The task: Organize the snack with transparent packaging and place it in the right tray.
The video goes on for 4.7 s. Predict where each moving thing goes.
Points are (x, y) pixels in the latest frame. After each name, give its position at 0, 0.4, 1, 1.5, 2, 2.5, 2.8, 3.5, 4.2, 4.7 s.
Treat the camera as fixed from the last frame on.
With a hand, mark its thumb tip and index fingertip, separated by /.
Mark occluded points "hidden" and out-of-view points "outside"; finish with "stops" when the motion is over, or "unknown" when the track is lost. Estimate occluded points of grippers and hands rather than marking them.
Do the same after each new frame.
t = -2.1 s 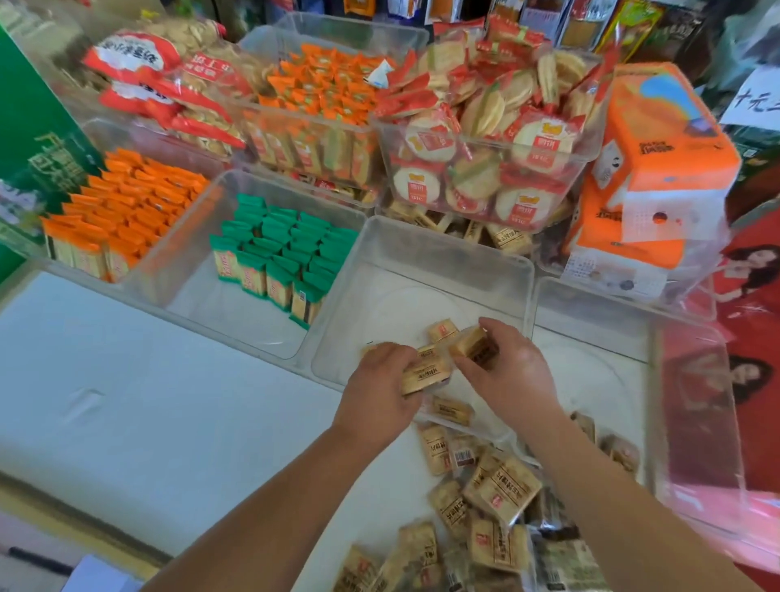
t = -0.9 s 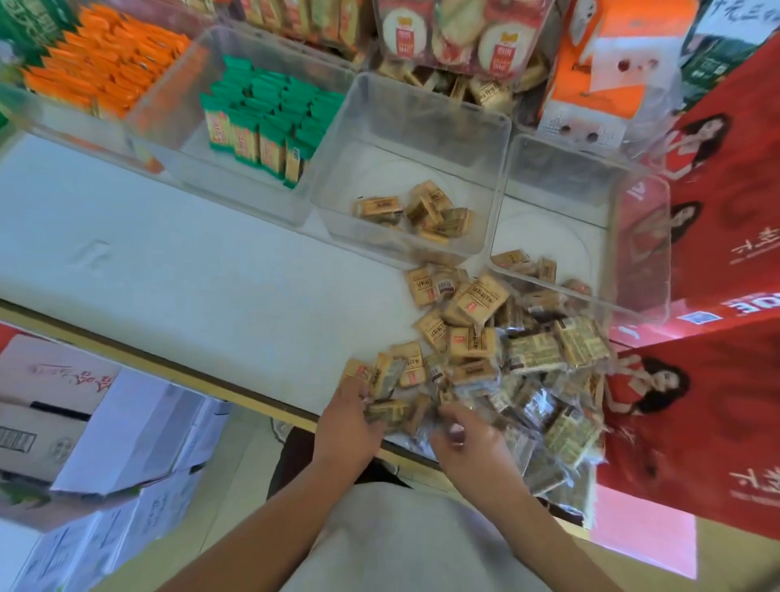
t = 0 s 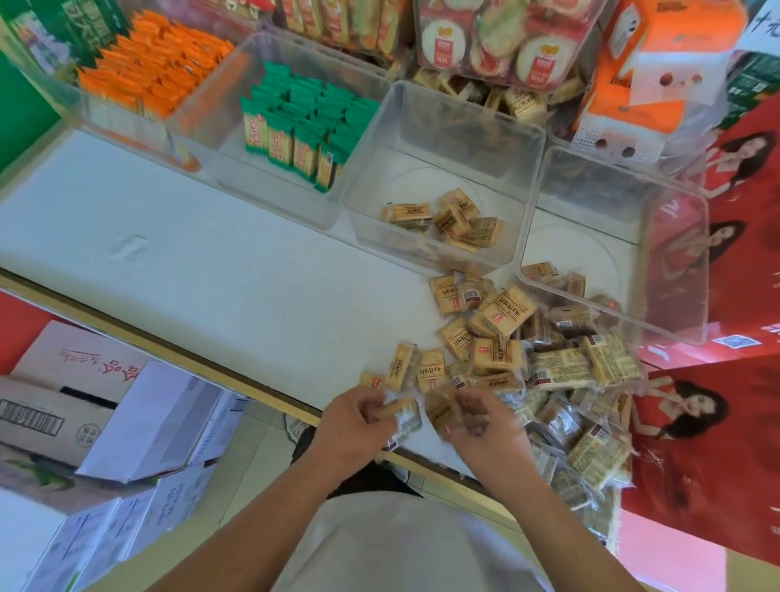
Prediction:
brown snack in clear wrapper: (444, 413) (446, 378) (462, 353) (529, 255) (551, 267) (538, 269) stops
bunch of tan snack packets: (396, 415) (403, 368) (414, 364) (402, 338) (405, 334) (366, 394) (381, 390) (413, 209) (418, 203) (418, 203)
tan wrapped snack packet: (431, 369) (431, 369) (431, 369) (431, 369) (431, 369) (428, 358) (425, 352) (468, 232) stops
brown snack in clear wrapper: hidden hidden hidden hidden hidden hidden hidden hidden (512, 433) (499, 447)
left hand: (392, 421)/(386, 397) (399, 395)/(395, 369) (428, 377)/(392, 353) (409, 354)/(402, 331) (418, 349)/(399, 333) (366, 400)/(337, 381) (401, 404)/(361, 385) (432, 219)/(405, 202) (462, 292)/(465, 267) (514, 477)/(485, 427)
right hand: (453, 428)/(451, 399) (447, 392)/(459, 370) (468, 352)/(479, 335) (545, 266)/(555, 246) (558, 254)/(570, 241) (417, 388)/(418, 340) (405, 377)/(415, 320) (458, 229)/(481, 197) (586, 374)/(586, 361) (535, 475)/(551, 475)

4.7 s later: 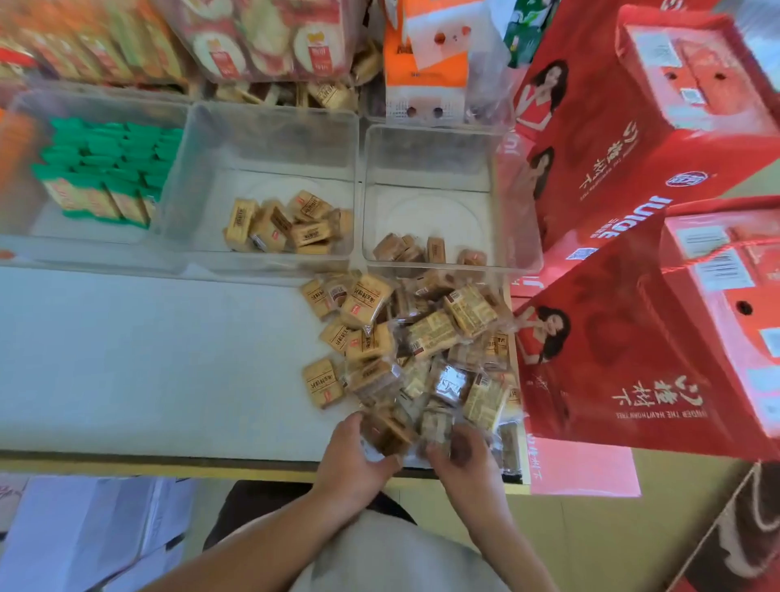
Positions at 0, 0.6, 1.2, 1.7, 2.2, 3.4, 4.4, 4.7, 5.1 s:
brown snack in clear wrapper: (385, 431) (387, 437) (419, 445) (430, 442) (417, 402) (385, 231) stops
brown snacks in clear wrappers: (461, 447) (476, 444) (468, 466) (471, 454) (467, 416) (456, 248) stops
brown snack in clear wrapper: (373, 377) (373, 377) (373, 377) (373, 377) (373, 377) (373, 377) (377, 390) (402, 324) (407, 300)
tan wrapped snack packet: (369, 342) (369, 342) (369, 342) (369, 342) (369, 342) (369, 342) (369, 342) (362, 304) (361, 304)
left hand: (408, 454)/(377, 415) (387, 451)/(365, 436) (412, 454)/(408, 445) (431, 442)/(420, 425) (436, 425)/(426, 388) (350, 297)/(354, 290) (346, 345)/(359, 381) (344, 299)/(347, 315) (357, 298)/(347, 302)
right hand: (426, 444)/(443, 438) (463, 448)/(488, 445) (471, 465)/(483, 462) (489, 439)/(491, 450) (463, 419)/(460, 408) (442, 282)/(440, 272) (384, 384)/(397, 376) (407, 305)/(422, 301) (410, 273)/(425, 268)

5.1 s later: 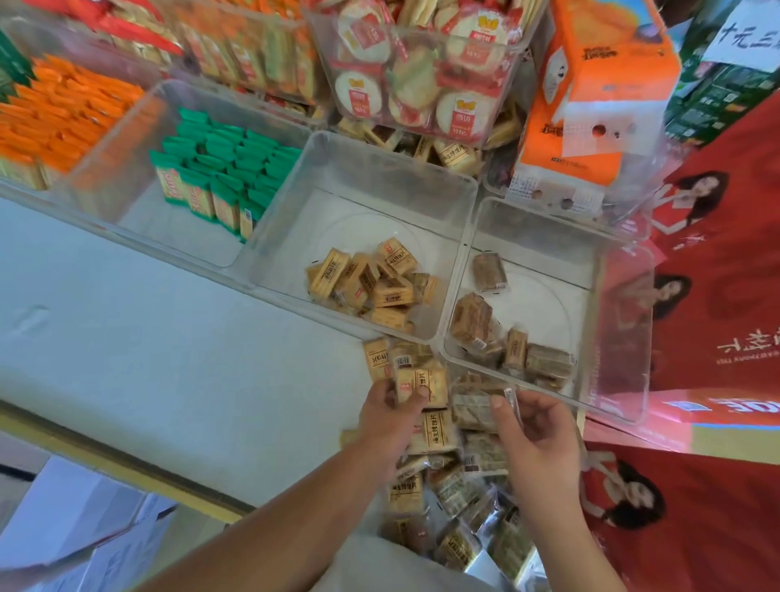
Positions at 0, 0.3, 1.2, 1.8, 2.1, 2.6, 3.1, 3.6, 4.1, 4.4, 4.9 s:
brown snack in clear wrapper: (475, 409) (473, 398) (502, 306) (502, 306) (502, 306) (502, 306) (502, 306) (502, 306) hidden hidden hidden
tan wrapped snack packet: (422, 386) (422, 389) (396, 334) (378, 297) (378, 297) (378, 297) (378, 297) (378, 297) hidden hidden hidden
bunch of tan snack packets: hidden hidden (401, 454) (401, 454) (403, 462) (365, 445) (373, 451) (348, 456) (313, 307) (316, 242) (324, 227)
bunch of tan snack packets: (543, 442) (543, 442) (543, 442) (543, 442) (543, 442) (542, 433) (484, 451) (464, 473) (419, 339) (411, 269) (404, 286)
left hand: (422, 386)/(409, 384) (425, 398)/(404, 381) (383, 287)/(377, 276) (381, 457)/(378, 429) (395, 480)/(392, 451) (364, 462)/(344, 429) (390, 485)/(371, 448) (368, 490)/(346, 444) (317, 335)/(294, 277) (314, 255)/(295, 240) (326, 329)/(332, 317)
right hand: (496, 400)/(514, 397) (486, 395)/(508, 380) (507, 355)/(505, 343) (494, 488)/(490, 476) (475, 512)/(472, 502) (527, 434)/(562, 417) (477, 468)/(503, 449) (437, 500)/(465, 457) (376, 361)/(432, 327) (377, 265)/(446, 239) (440, 363)/(442, 352)

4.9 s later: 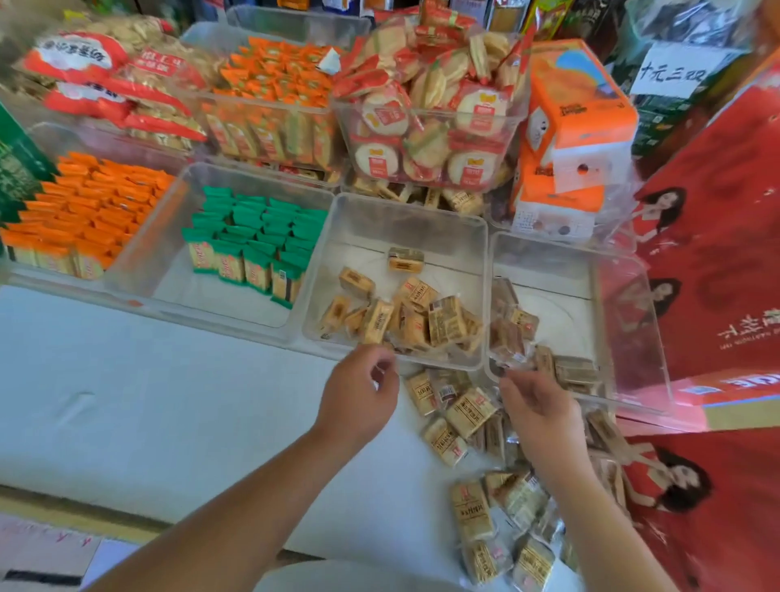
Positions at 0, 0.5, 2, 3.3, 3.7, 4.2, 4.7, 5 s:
tan wrapped snack packet: (470, 411) (471, 411) (480, 392) (441, 439) (456, 399) (468, 281) (441, 268) (441, 268)
tan wrapped snack packet: (422, 393) (428, 386) (370, 462) (396, 430) (382, 425) (384, 424) (408, 455) (422, 475)
tan wrapped snack packet: (445, 442) (445, 442) (445, 442) (445, 442) (445, 442) (445, 442) (422, 481) (437, 491)
left hand: (394, 370)/(396, 359) (445, 385)/(424, 374) (374, 487)/(360, 459) (415, 421)/(390, 419) (391, 429)/(373, 425) (393, 434)/(377, 423) (416, 491)/(410, 479) (433, 498)/(409, 447)
right hand: (505, 385)/(503, 375) (491, 422)/(499, 399) (490, 396)/(483, 384) (448, 437)/(445, 433) (466, 399)/(466, 395) (476, 278)/(482, 283) (458, 369)/(454, 357) (452, 427)/(454, 412)

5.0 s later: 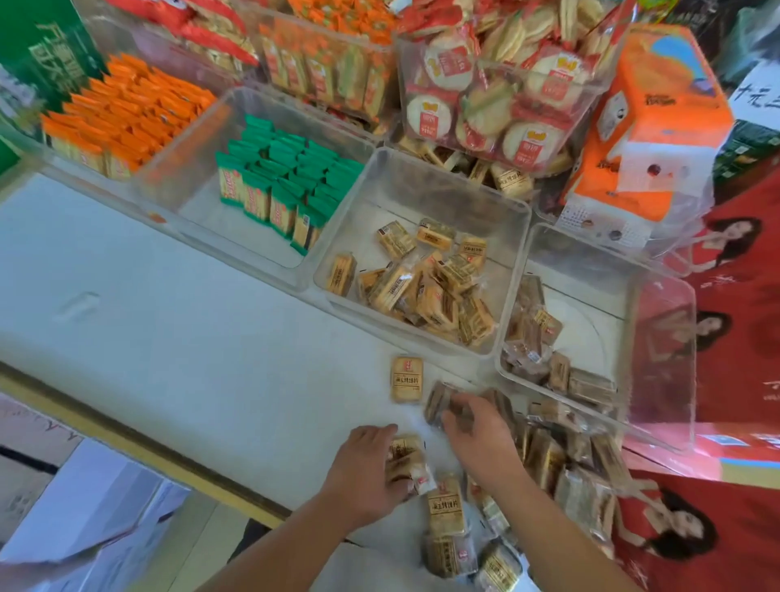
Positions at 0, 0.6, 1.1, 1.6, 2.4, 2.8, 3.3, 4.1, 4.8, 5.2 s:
tan wrapped snack packet: (403, 454) (365, 409) (415, 374) (386, 406) (357, 316) (379, 201) (369, 218) hidden hidden hidden
tan wrapped snack packet: (414, 474) (386, 419) (422, 394) (410, 423) (394, 334) (424, 224) hidden hidden hidden hidden
tan wrapped snack packet: (407, 378) (407, 378) (428, 352) (384, 391) (298, 268) (340, 152) hidden hidden hidden hidden
brown snack in clear wrapper: (442, 404) (440, 399) (562, 347) (533, 328) (533, 328) hidden hidden hidden hidden hidden
brown snack in clear wrapper: hidden hidden hidden hidden hidden hidden hidden (600, 487) (600, 487) (562, 415)
left hand: (409, 480)/(396, 423) (388, 433)/(366, 411) (432, 391)/(406, 348) (404, 435)/(393, 411) (359, 333)/(374, 298) (394, 222)/(398, 202) (389, 279)/(399, 270) (459, 587)/(471, 522) (429, 500)/(416, 452) (485, 405)/(477, 375)
right hand: (445, 413)/(450, 399) (419, 412)/(449, 379) (535, 347)/(566, 339) (417, 426)/(432, 421) (384, 341)/(411, 316) (406, 223)/(441, 200) (435, 337)/(436, 330) (557, 565)/(606, 530) (512, 507)/(556, 473) (590, 460)/(608, 455)

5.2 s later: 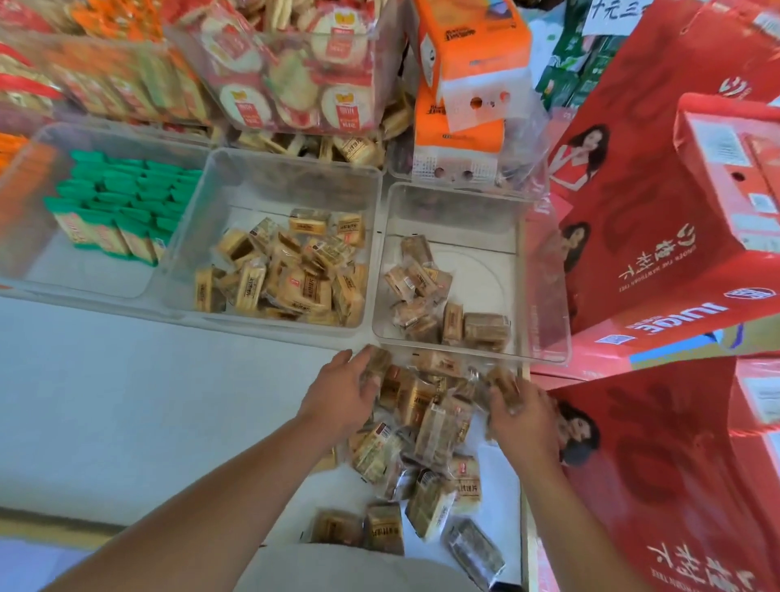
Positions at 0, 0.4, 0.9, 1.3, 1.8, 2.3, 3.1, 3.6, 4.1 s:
brown snacks in clear wrappers: (436, 433) (436, 433) (436, 425) (465, 400) (494, 324) (478, 321) (488, 305) stops
brown snack in clear wrapper: (374, 365) (366, 362) (367, 433) (385, 366) (427, 276) (450, 297) (425, 319) stops
brown snack in clear wrapper: (441, 364) (441, 364) (441, 364) (441, 364) (441, 364) (441, 364) (441, 364) (432, 367) (408, 359)
brown snack in clear wrapper: hidden hidden (472, 387) hidden hidden hidden (476, 390) (473, 395) (482, 356)
left hand: (375, 374)/(368, 347) (374, 394)/(351, 354) (375, 458)/(362, 439) (385, 381)/(374, 374) (419, 303)/(416, 283) (449, 309)/(447, 281) (392, 382)/(374, 358) (434, 368)/(411, 357) (393, 386)/(384, 331)
right hand: (491, 396)/(511, 385) (484, 427)/(498, 424) (416, 444)/(464, 396) (441, 419)/(473, 363) (494, 332)/(503, 321) (483, 318)/(490, 292) (460, 402)/(473, 392) (460, 409)/(472, 394) (464, 375)/(506, 328)

